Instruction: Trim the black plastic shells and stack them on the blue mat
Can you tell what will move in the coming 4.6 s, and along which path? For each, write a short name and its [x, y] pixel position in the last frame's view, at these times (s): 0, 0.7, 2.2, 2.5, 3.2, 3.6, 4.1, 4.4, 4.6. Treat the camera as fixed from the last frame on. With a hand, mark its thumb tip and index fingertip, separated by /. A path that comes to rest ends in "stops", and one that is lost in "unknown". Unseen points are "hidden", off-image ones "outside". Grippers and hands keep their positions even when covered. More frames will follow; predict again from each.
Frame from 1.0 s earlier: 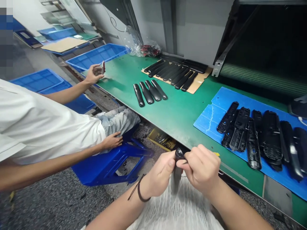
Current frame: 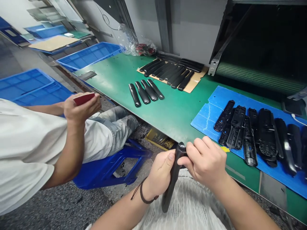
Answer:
black plastic shell: [173, 176] [175, 162] [160, 144] [149, 128] [163, 95] [165, 90] stops
black plastic shell: [236, 127] [236, 127] [236, 127] [236, 127] [236, 127] [238, 122] [201, 138] [188, 155] [165, 154]
yellow-handled trimming knife: [221, 149] [210, 158] [197, 166] [218, 167] [259, 168] [258, 159] [205, 169] [199, 161] [228, 154]
left hand: [174, 151]/[176, 168] [168, 135]/[174, 153] [147, 118]/[157, 128] [143, 105]/[151, 115] [165, 81]/[159, 75] [180, 100]/[180, 97] [199, 122]/[209, 125] [186, 142]/[196, 150] [162, 137]/[176, 140]
right hand: [178, 162]/[188, 151] [170, 176]/[183, 166] [163, 183]/[174, 177] [181, 157]/[176, 149] [216, 147]/[215, 138] [224, 138]/[231, 133] [200, 163]/[203, 155] [190, 155]/[186, 153] [202, 143]/[200, 142]

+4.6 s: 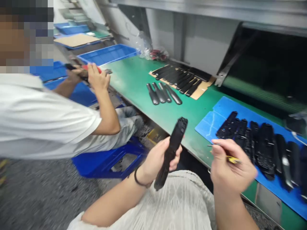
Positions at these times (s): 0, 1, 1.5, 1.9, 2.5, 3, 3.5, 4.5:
black plastic shell: [171, 153] [150, 146] [170, 157] [172, 160] [175, 154] [172, 147] [168, 140] [150, 133]
yellow-handled trimming knife: [229, 158] [184, 146] [229, 137] [234, 135] [217, 147] [207, 152] [200, 157] [195, 164]
left hand: [171, 138]/[182, 142] [154, 133]/[157, 123] [170, 143]/[178, 134] [174, 145]/[182, 137] [175, 137]/[183, 130] [171, 130]/[180, 126] [166, 125]/[173, 121] [145, 120]/[150, 122]
right hand: [207, 147]/[205, 145] [178, 150]/[177, 140] [179, 145]/[193, 139] [179, 143]/[198, 139] [171, 156]/[186, 153] [164, 165]/[178, 160] [157, 181]/[175, 169] [172, 157]/[165, 145]

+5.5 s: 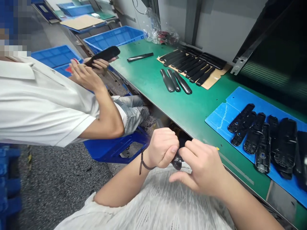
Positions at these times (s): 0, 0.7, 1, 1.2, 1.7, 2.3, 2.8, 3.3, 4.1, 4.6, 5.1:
black plastic shell: [176, 160] [181, 150] [182, 163] [180, 160] [181, 161] [183, 159] [184, 150] [171, 136] [157, 121] [166, 81] [75, 34]
yellow-handled trimming knife: [217, 149] [223, 153] [197, 146] [200, 141] [237, 141] [225, 148] [219, 153] [208, 155] [184, 150] [243, 159] outside
left hand: [177, 148]/[174, 155] [178, 137]/[178, 151] [185, 142]/[187, 154] [179, 136]/[184, 151] [184, 140]/[181, 157] [183, 129]/[183, 146] [178, 120]/[181, 137] unknown
right hand: [168, 180]/[185, 163] [178, 160]/[190, 156] [194, 145]/[194, 147] [201, 143]/[197, 141] [185, 149]/[201, 149] [179, 158]/[192, 152] [175, 164]/[188, 159] [167, 174]/[181, 165] [173, 157]/[180, 146] [205, 148]/[200, 127] [288, 85]/[299, 77]

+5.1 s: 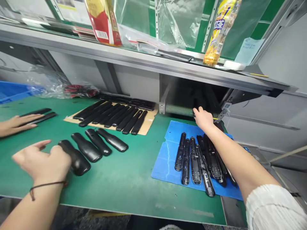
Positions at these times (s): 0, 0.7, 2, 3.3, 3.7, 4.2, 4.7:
black plastic shell: [197, 105] [155, 210] outside outside outside outside outside
yellow-handled trimming knife: [214, 119] [191, 182] outside [183, 199] [172, 215] [168, 223] outside
right hand: [192, 116]/[194, 110] [167, 187]/[169, 172] outside outside/[151, 221] outside outside outside

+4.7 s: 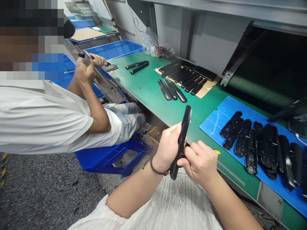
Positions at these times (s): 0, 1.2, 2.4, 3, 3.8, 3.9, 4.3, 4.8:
black plastic shell: [181, 142] [162, 129] [174, 159] [178, 162] [175, 167] [175, 168] [175, 169] [175, 164]
yellow-handled trimming knife: [216, 152] hidden [189, 166] [216, 154] [201, 152] [196, 151] [228, 146] [216, 152]
left hand: [182, 122]/[190, 122] [157, 115]/[164, 114] [175, 149]/[172, 158] [178, 150]/[176, 159] [179, 144]/[181, 160] [180, 145]/[180, 161] [180, 143]/[179, 161] [180, 133]/[177, 152]
right hand: [177, 162]/[188, 159] [176, 155]/[174, 148] [187, 165]/[182, 162] [174, 173]/[190, 170] [191, 154]/[191, 151] [187, 157]/[191, 152] [181, 156]/[196, 156] [175, 163]/[187, 159]

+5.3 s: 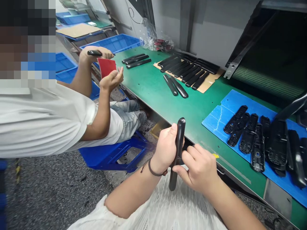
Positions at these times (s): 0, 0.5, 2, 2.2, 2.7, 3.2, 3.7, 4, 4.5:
black plastic shell: [177, 153] [168, 141] [158, 132] [170, 147] [175, 158] [175, 153] [179, 153] [181, 150] [184, 150]
yellow-handled trimming knife: [214, 156] [205, 159] [181, 158] [187, 164] [202, 160] [218, 156] [220, 158] [221, 157] [224, 150]
left hand: [173, 121]/[178, 140] [161, 106]/[167, 125] [136, 115]/[143, 119] [165, 141]/[164, 138] [174, 146]/[170, 153] [175, 144]/[170, 153] [177, 138]/[169, 152] [180, 135]/[174, 152] [181, 135]/[172, 150]
right hand: [173, 168]/[186, 165] [162, 181]/[179, 173] [170, 155]/[171, 158] [174, 160]/[176, 162] [172, 176]/[183, 162] [174, 166]/[188, 168] [175, 167]/[188, 163] [176, 159]/[191, 164] [177, 157]/[191, 154]

